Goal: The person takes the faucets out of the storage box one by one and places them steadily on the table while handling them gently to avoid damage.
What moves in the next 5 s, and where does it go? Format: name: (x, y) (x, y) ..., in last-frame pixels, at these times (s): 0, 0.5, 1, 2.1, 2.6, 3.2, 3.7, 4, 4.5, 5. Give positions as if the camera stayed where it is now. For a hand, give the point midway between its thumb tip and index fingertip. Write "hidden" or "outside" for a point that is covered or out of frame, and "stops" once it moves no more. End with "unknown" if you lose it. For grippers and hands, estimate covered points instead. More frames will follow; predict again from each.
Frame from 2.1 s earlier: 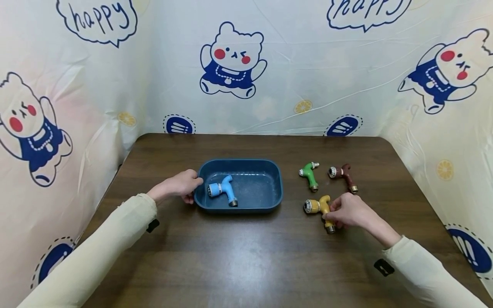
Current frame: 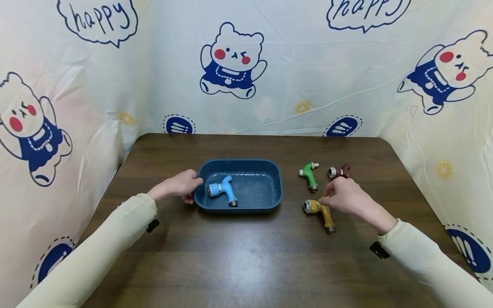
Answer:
right hand: (314, 203) (309, 198) (306, 195) (297, 188) (291, 187) (288, 185) (284, 184) (280, 183) (272, 183) (267, 182)

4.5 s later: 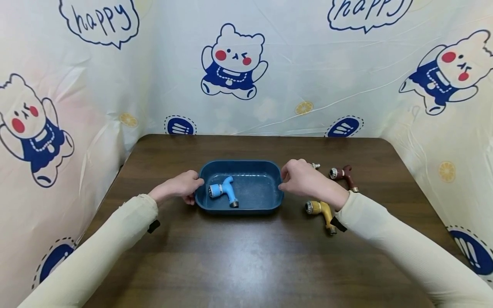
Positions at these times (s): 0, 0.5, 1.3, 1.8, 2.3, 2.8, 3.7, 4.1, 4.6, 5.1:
right hand: (273, 184) (268, 183) (261, 183) (256, 182) (251, 181) (246, 182) (240, 182) (236, 181) (233, 182) (229, 185)

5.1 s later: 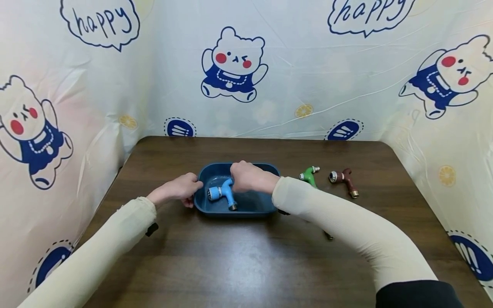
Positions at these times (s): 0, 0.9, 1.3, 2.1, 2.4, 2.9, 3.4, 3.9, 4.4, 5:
light blue faucet: (225, 191) (224, 191) (224, 191) (234, 189) (235, 190) (235, 190) (235, 190) (236, 191) stops
right hand: (229, 188) (219, 192) (218, 193) (230, 190) (230, 191) (228, 190) (228, 191) (228, 190) (231, 191) (234, 191)

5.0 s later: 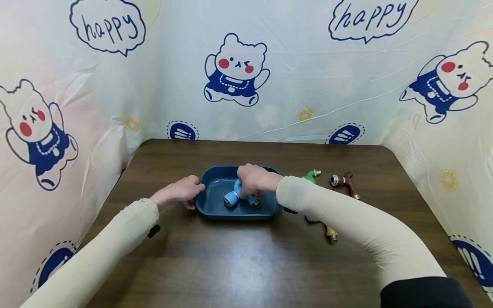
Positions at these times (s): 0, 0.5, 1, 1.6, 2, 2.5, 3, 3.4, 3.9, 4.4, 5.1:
light blue faucet: (240, 194) (241, 192) (242, 192) (244, 191) (245, 191) (247, 191) (251, 191) (255, 191) (257, 191) (261, 191) (268, 191)
right hand: (236, 194) (236, 192) (238, 193) (239, 193) (240, 193) (243, 194) (248, 194) (251, 194) (254, 194) (259, 194) (266, 194)

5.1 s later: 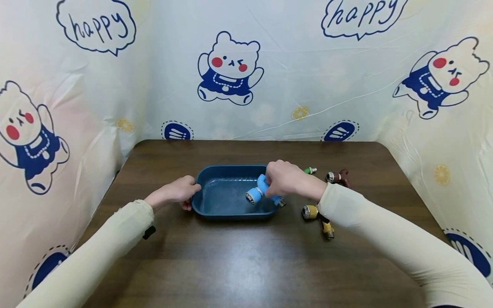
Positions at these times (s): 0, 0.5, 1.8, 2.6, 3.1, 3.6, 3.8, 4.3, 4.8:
light blue faucet: (263, 190) (270, 190) (289, 190) (296, 191) (299, 194) (303, 197) (305, 198) (310, 199) (316, 201)
right hand: (261, 193) (270, 192) (288, 194) (295, 196) (298, 198) (302, 201) (305, 202) (313, 204) (317, 206)

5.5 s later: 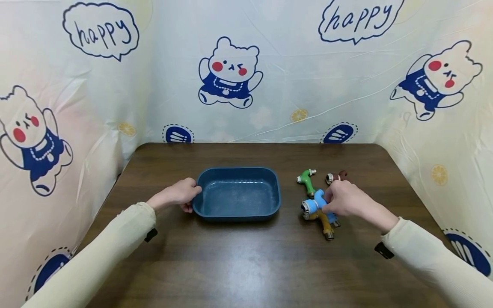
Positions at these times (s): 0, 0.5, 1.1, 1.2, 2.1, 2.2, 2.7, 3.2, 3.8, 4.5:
light blue faucet: (320, 204) (325, 204) (333, 207) (333, 207) (339, 209) (341, 209) (346, 211) (350, 212) (355, 214) (357, 213)
right hand: (322, 209) (325, 211) (332, 214) (333, 214) (339, 217) (341, 217) (346, 219) (349, 221) (355, 223) (357, 222)

